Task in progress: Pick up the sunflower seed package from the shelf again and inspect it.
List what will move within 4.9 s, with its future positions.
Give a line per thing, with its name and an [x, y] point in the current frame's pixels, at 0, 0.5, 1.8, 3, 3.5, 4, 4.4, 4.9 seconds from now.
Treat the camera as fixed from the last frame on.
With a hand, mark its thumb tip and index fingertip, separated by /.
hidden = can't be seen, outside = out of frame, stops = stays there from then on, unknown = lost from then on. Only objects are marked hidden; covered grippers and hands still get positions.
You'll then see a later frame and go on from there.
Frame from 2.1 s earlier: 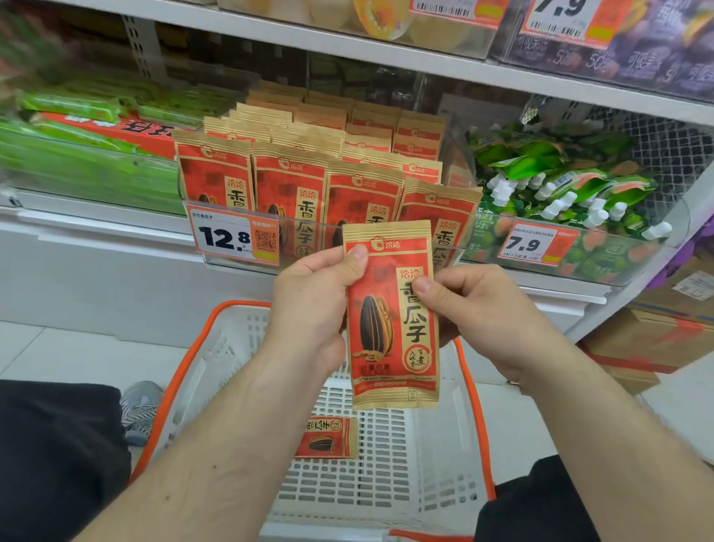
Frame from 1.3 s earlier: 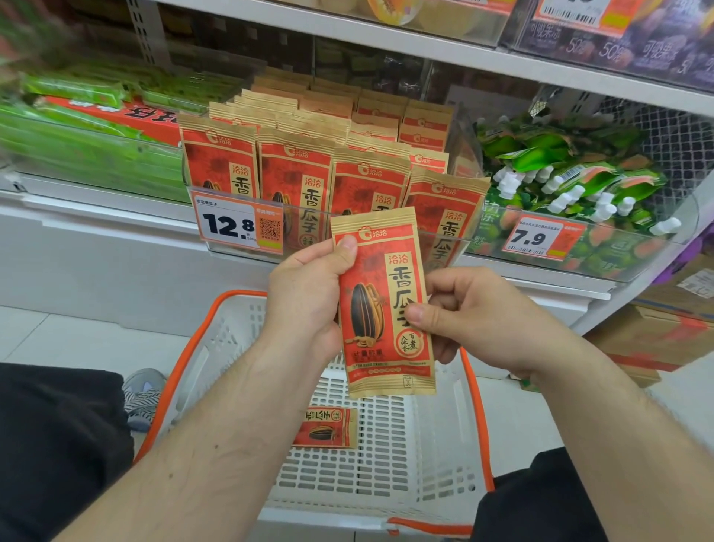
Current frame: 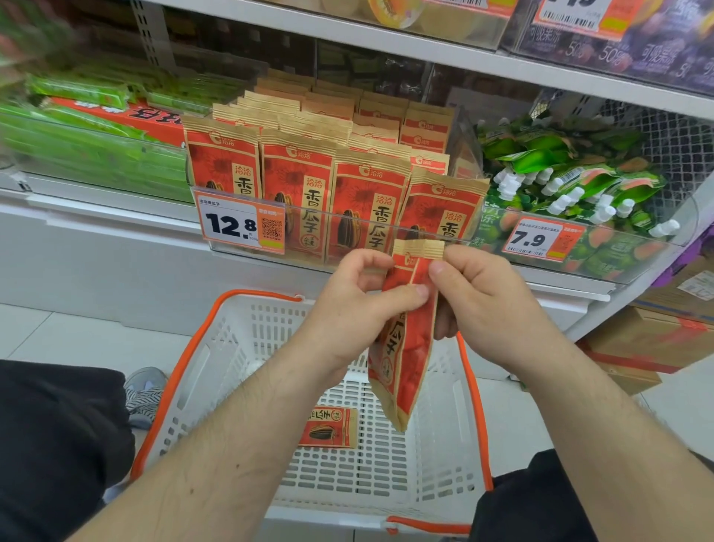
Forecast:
red and tan sunflower seed packet: [406, 330] [399, 320] [416, 301] [400, 302] [394, 291] [392, 301] [409, 332] [405, 326]
left hand: [431, 292]/[404, 270] [401, 271]/[389, 282] [394, 254]/[402, 270] [367, 253]/[370, 267] [360, 250]/[366, 262] [410, 262]/[371, 276] [430, 302]/[409, 307] [406, 288]/[401, 297]
right hand: [431, 261]/[423, 290] [408, 303]/[393, 292] [401, 290]/[405, 273] [420, 311]/[409, 325] [410, 353]/[398, 303] [385, 366]/[393, 316] [428, 266]/[425, 289] [410, 315]/[407, 289]

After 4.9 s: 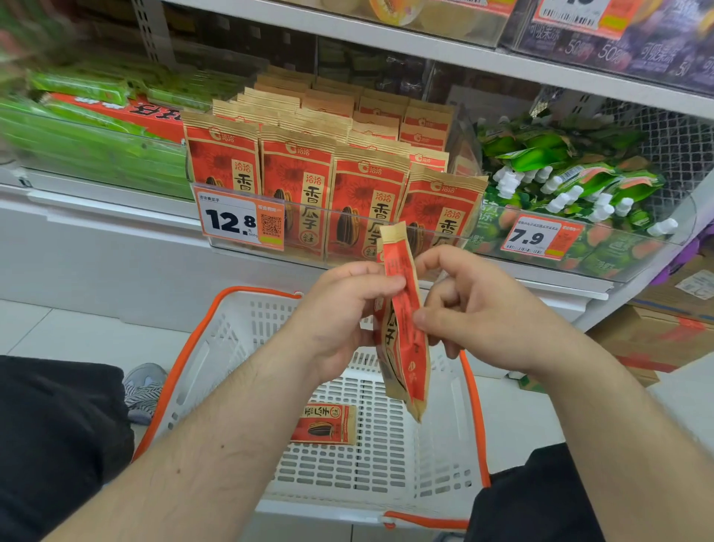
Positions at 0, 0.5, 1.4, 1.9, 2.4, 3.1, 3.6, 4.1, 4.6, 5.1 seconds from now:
red and tan sunflower seed packet: [403, 322] [395, 306] [408, 312] [421, 306] [426, 313] [363, 258] [361, 260] [424, 249] [549, 121] [460, 154]
left hand: [405, 284]/[399, 293] [388, 267]/[393, 264] [419, 322]/[375, 299] [422, 353]/[398, 327] [427, 361]/[403, 333] [335, 222]/[360, 217] [329, 218]/[362, 215] [415, 251]/[417, 239] [437, 138]/[440, 127] [431, 171]/[443, 165]
right hand: [408, 311]/[405, 286] [416, 379]/[369, 275] [399, 372]/[397, 231] [421, 283]/[399, 245] [443, 243]/[400, 263] [440, 321]/[406, 256] [452, 307]/[416, 254] [414, 305]/[414, 263] [579, 129]/[565, 130] [469, 156]/[467, 146]

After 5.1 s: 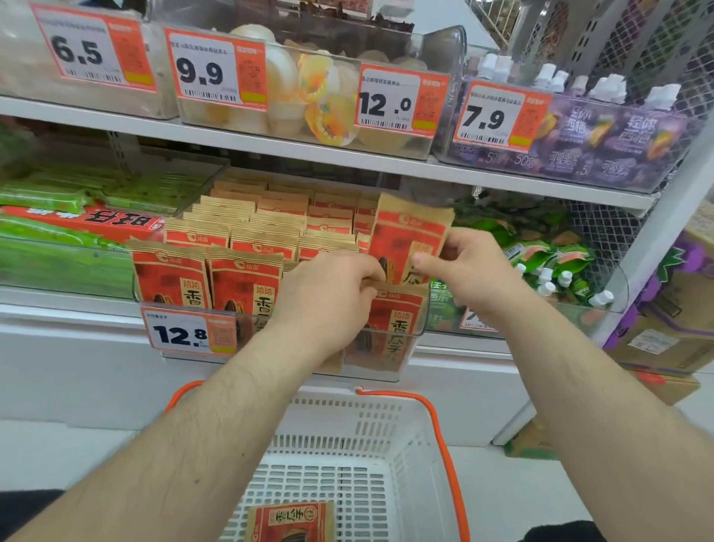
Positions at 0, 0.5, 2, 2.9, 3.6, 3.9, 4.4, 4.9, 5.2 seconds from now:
red and tan sunflower seed packet: [404, 255] [406, 249] [365, 338] stops
red and tan sunflower seed packet: [393, 324] [397, 303] [355, 424] [338, 411] [336, 400] [334, 416] [350, 458] [356, 460] [350, 448]
left hand: [375, 279]/[387, 271] [387, 246]/[400, 245] [340, 360]/[345, 366] [320, 349]/[322, 353] [309, 343]/[306, 342] [362, 365]/[321, 362] [384, 424]/[349, 397] [372, 408]/[358, 410] [353, 386]/[349, 393]
right hand: [412, 259]/[408, 251] [406, 273]/[403, 288] [386, 344]/[389, 379] [364, 434]/[353, 414] [359, 474]/[343, 389] [344, 492]/[327, 393] [368, 371]/[369, 406] [379, 373]/[371, 398] [361, 415]/[358, 407]

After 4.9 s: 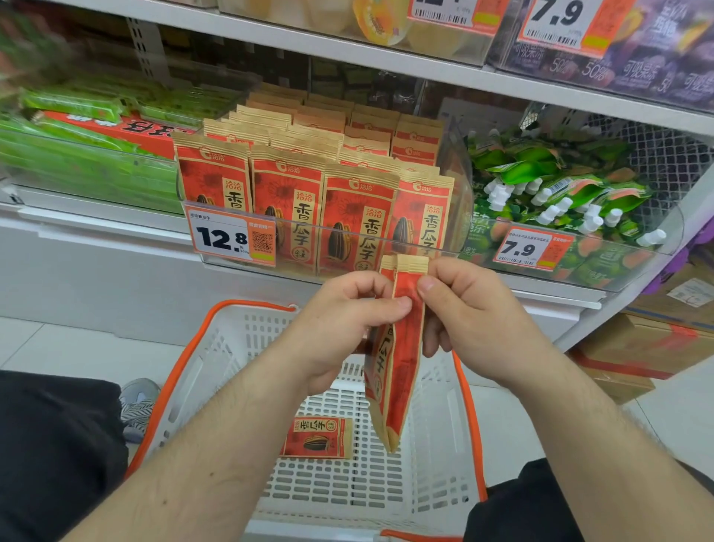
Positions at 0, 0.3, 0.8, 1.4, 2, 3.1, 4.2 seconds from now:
red and tan sunflower seed packet: [395, 349] [391, 337] [387, 326] [379, 317] [376, 303] [402, 317] [379, 298]
left hand: [413, 303]/[397, 308] [393, 286]/[389, 292] [385, 275]/[383, 283] [375, 266]/[375, 275] [368, 253]/[386, 247] [375, 269]/[376, 282] [343, 251]/[348, 262]
right hand: [419, 279]/[409, 302] [400, 313]/[397, 306] [395, 333]/[374, 287] [396, 382]/[358, 270] [359, 369]/[374, 265] [442, 253]/[422, 278] [400, 315]/[389, 319]

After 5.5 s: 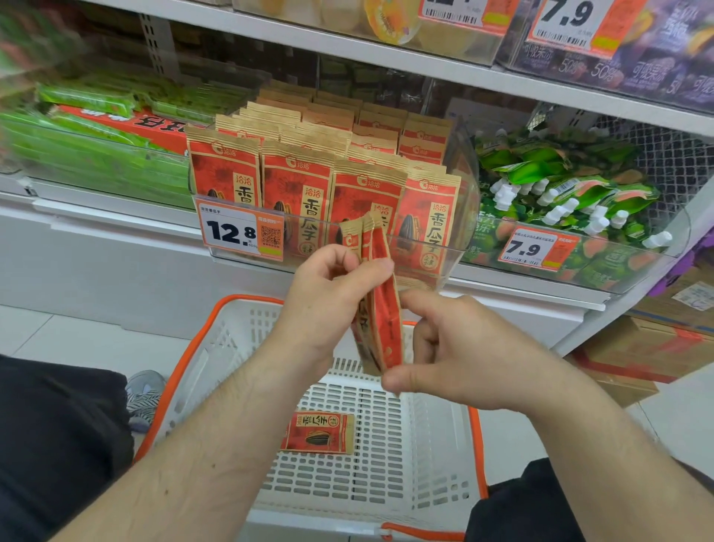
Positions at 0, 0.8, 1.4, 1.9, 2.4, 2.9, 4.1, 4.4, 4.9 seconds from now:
red and tan sunflower seed packet: [376, 300] [397, 339] [387, 312] [389, 319] [391, 316] [411, 319] [372, 252] [371, 245] [382, 244]
left hand: [395, 260]/[358, 277] [407, 295]/[399, 302] [382, 264]/[385, 263] [391, 278]/[387, 277] [410, 336]/[369, 301] [419, 361]/[394, 323] [350, 233]/[389, 232] [340, 226]/[388, 227] [369, 238]/[392, 233]
right hand: [376, 377]/[367, 318] [405, 303]/[405, 307] [399, 379]/[363, 273] [393, 361]/[371, 275] [419, 288]/[392, 307] [420, 282]/[413, 316] [428, 332]/[422, 279] [414, 328]/[414, 282] [414, 320]/[419, 288]

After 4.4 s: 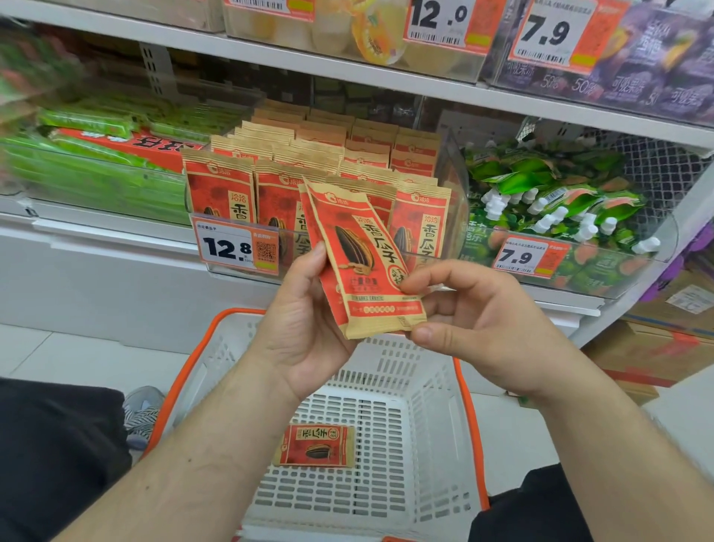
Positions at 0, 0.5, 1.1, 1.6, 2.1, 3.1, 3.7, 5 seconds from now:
red and tan sunflower seed packet: [363, 258] [374, 256] [478, 166] [419, 240] [424, 237] [405, 184] stops
clear plastic bin of seed packets: [325, 211] [325, 211] [325, 211] [323, 210] [325, 211] [332, 188] [338, 185] [336, 182]
left hand: [331, 242]/[378, 241] [360, 252]/[383, 247] [350, 234]/[347, 222] [347, 253]/[342, 224] [307, 261]/[298, 226] [310, 220]/[306, 197] [317, 221]/[311, 198] [316, 207]/[316, 197]
right hand: [404, 340]/[403, 295] [407, 331]/[410, 300] [503, 179]/[506, 162] [437, 231]/[444, 210] [448, 208]/[451, 201] [406, 236]/[417, 218] [401, 239]/[410, 226] [349, 230]/[371, 221]

